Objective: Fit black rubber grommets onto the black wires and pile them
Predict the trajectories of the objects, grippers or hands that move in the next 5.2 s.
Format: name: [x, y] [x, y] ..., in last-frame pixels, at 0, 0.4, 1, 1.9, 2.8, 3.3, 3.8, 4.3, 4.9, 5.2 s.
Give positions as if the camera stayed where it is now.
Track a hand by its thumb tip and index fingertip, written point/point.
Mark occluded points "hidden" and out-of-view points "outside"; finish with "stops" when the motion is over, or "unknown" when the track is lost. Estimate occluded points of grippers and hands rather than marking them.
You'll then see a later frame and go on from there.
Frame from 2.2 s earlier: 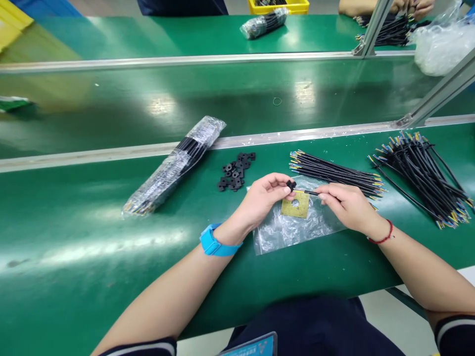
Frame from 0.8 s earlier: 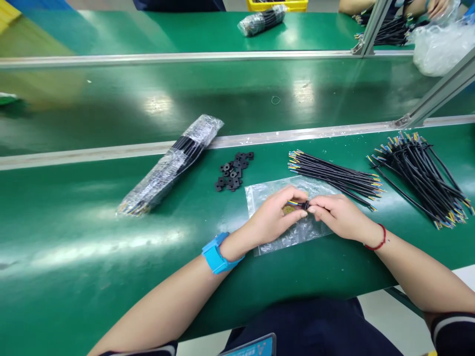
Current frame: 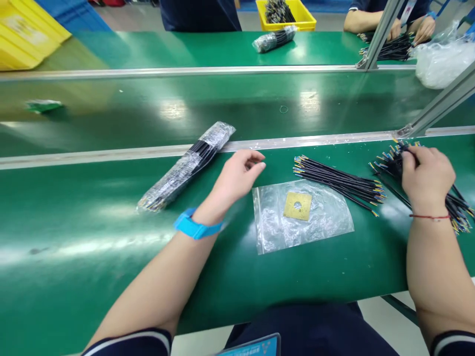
black wire with coloured ends: [417, 166] [407, 169] hidden hidden hidden hidden hidden hidden hidden hidden
black wire with coloured ends: hidden hidden [338, 184] [342, 199] [342, 208] [338, 213] [418, 171] hidden hidden hidden
black rubber grommet: hidden hidden hidden [299, 188] [309, 196] [315, 207] [402, 149] hidden hidden hidden
left hand: [266, 166]/[267, 162] [263, 163]/[264, 159] [271, 184]/[277, 179] [303, 188]/[300, 183] [310, 199]/[307, 196] [311, 209]/[314, 205] [272, 168]/[271, 162] [259, 168]/[258, 168] [293, 180]/[293, 174] [296, 183]/[294, 180]
right hand: [401, 157]/[394, 152] [389, 160]/[383, 154] [335, 190]/[324, 179] [329, 195]/[319, 193] [322, 204]/[321, 212] [319, 209]/[320, 219] [399, 157]/[396, 157] [350, 173]/[347, 164] [331, 199]/[314, 191] [324, 201]/[317, 200]

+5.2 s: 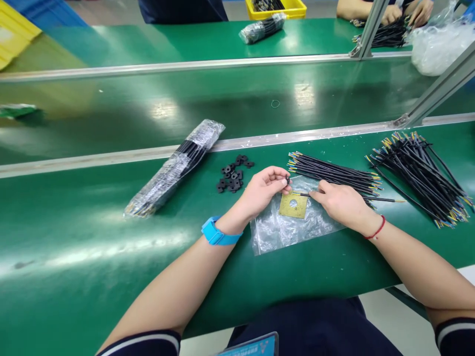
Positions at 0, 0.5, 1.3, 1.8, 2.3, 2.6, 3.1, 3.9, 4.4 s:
black wire with coloured ends: [343, 197] [336, 197] [337, 207] [334, 202] [397, 168] [425, 166] hidden hidden hidden
black rubber grommet: [287, 181] [290, 183] [304, 201] [310, 197] [377, 149] [415, 147] hidden hidden hidden
black wire with coloured ends: hidden hidden hidden hidden hidden hidden [335, 184] [347, 205] [336, 197]
black rubber grommet: hidden hidden hidden hidden hidden hidden [276, 172] [284, 177] [291, 182]
left hand: [289, 181]/[288, 178] [294, 184]/[290, 179] [302, 203]/[304, 202] [307, 203]/[305, 193] [276, 172]/[274, 167] [246, 164]/[251, 162] [275, 175]/[277, 173] [286, 180]/[283, 176] [292, 183]/[291, 182]
right hand: [319, 197]/[313, 197] [321, 195]/[310, 190] [315, 207]/[317, 216] [316, 202]/[315, 205] [376, 157]/[375, 155] [413, 146]/[411, 138] [325, 183]/[322, 183] [323, 197]/[311, 193] [323, 194]/[309, 191]

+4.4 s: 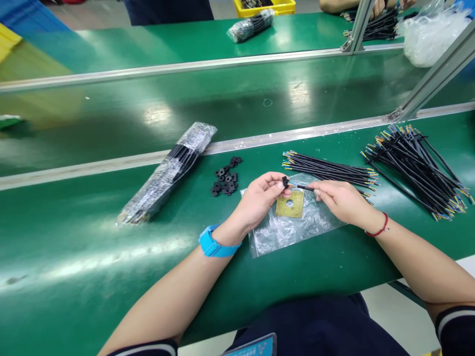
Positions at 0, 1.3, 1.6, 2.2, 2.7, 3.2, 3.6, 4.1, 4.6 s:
black wire with coloured ends: [332, 195] [332, 209] [331, 202] [335, 198] [417, 154] hidden hidden hidden hidden
black rubber grommet: [286, 182] [301, 204] [306, 196] [309, 196] [402, 136] hidden hidden hidden hidden
black wire with coloured ends: hidden hidden hidden hidden hidden [330, 181] [343, 193] [331, 194] [331, 190]
black rubber grommet: hidden hidden hidden hidden hidden hidden [270, 174] [283, 182] [287, 185]
left hand: [287, 183]/[286, 181] [299, 208]/[303, 208] [301, 203]/[301, 193] [297, 200]/[299, 189] [233, 163]/[232, 159] [260, 173]/[266, 164] [269, 178]/[275, 172] [285, 184]/[286, 178] [288, 187]/[289, 181]
right hand: [319, 192]/[305, 189] [310, 207]/[310, 217] [311, 202]/[310, 208] [322, 196]/[318, 192] [391, 145]/[390, 136] [322, 180]/[320, 180] [321, 198]/[307, 195] [320, 193]/[306, 188] [320, 189]/[309, 184]

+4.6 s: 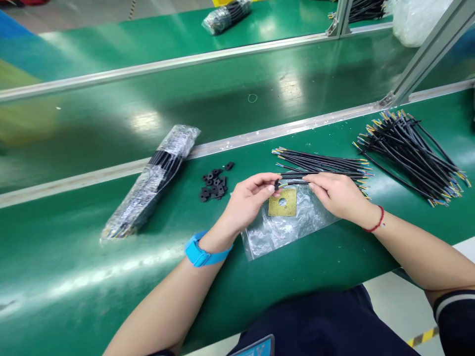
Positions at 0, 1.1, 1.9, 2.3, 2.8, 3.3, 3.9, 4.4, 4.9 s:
black wire with coloured ends: [324, 185] [324, 202] [319, 198] [321, 200] [411, 145] hidden hidden hidden hidden
black rubber grommet: [277, 184] [294, 201] [293, 194] [295, 198] [394, 125] hidden hidden hidden hidden
black wire with coloured ends: hidden hidden hidden hidden hidden [321, 175] [332, 191] [324, 186] [323, 195]
black rubber grommet: hidden hidden hidden hidden hidden [266, 179] [272, 182] [275, 183] [285, 190]
left hand: [278, 186]/[279, 179] [292, 205]/[295, 203] [292, 199]/[286, 198] [291, 202]/[292, 195] [232, 167]/[236, 166] [266, 182]/[271, 177] [276, 185]/[275, 179] [278, 185]/[276, 180] [287, 193]/[283, 190]
right hand: [312, 185]/[301, 181] [304, 200]/[310, 208] [302, 201]/[304, 201] [302, 199]/[306, 207] [392, 129]/[393, 118] [310, 176]/[307, 175] [311, 191]/[303, 190] [312, 187]/[301, 182] [304, 195]/[298, 191]

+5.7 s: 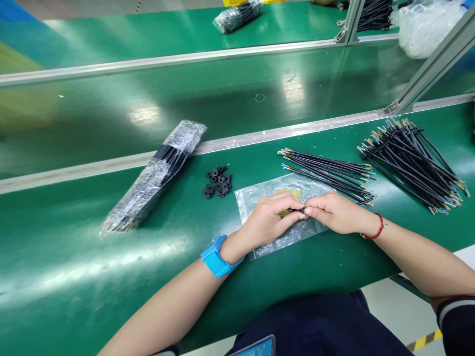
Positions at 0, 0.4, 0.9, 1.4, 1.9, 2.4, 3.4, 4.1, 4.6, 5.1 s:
black wire with coloured ends: [330, 213] [332, 196] [390, 162] hidden hidden hidden hidden hidden hidden hidden
black rubber grommet: [303, 210] [302, 200] [368, 141] hidden hidden hidden hidden hidden hidden hidden
black wire with coloured ends: hidden hidden hidden hidden [334, 193] [330, 194] [332, 201] [328, 207] [328, 204] [415, 158]
black rubber grommet: hidden hidden hidden hidden [266, 182] [278, 184] [292, 191] [300, 205] [301, 200] [400, 136]
left hand: [305, 214]/[304, 213] [303, 206]/[296, 205] [251, 169]/[250, 160] [225, 167]/[228, 168] [266, 186]/[272, 185] [279, 187]/[279, 182] [294, 194]/[289, 191] [297, 207]/[302, 205] [302, 208]/[299, 198] [226, 166]/[222, 160]
right hand: [305, 210]/[309, 221] [310, 204]/[310, 207] [370, 151]/[366, 149] [346, 160]/[344, 153] [323, 193]/[304, 187] [314, 193]/[305, 192] [308, 198]/[304, 197] [303, 207]/[305, 218] [307, 204]/[308, 210] [399, 137]/[401, 139]

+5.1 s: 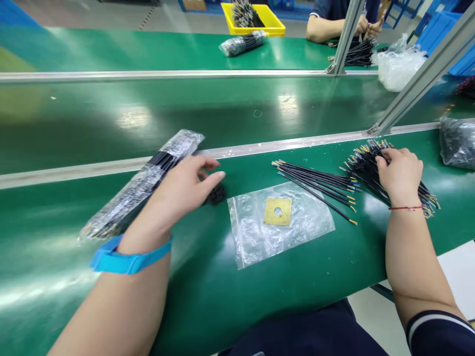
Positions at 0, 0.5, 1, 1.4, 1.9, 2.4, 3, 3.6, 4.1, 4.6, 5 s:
black wire with coloured ends: hidden [318, 188] [323, 197] [322, 205] [332, 207] [320, 205] [319, 211] [320, 210] [317, 217] [316, 211] [372, 176]
black rubber grommet: hidden hidden hidden [221, 189] [242, 191] [265, 193] [272, 196] [281, 201] [287, 215] [290, 208] [353, 156]
left hand: [222, 174]/[218, 168] [200, 190]/[202, 189] [223, 188]/[219, 189] [224, 184]/[219, 184] [261, 199]/[263, 204] [264, 195]/[267, 189] [276, 197]/[273, 191] [282, 203]/[279, 199] [285, 218]/[290, 221] [290, 215]/[287, 214] [259, 195]/[260, 184]
right hand: [379, 154]/[381, 156] [305, 190]/[305, 187] [308, 191]/[306, 191] [311, 204]/[295, 200] [305, 205]/[303, 207] [302, 204]/[296, 204] [297, 209]/[286, 205] [297, 209]/[289, 204] [294, 217]/[296, 229] [296, 213]/[298, 216] [352, 167]/[350, 164]

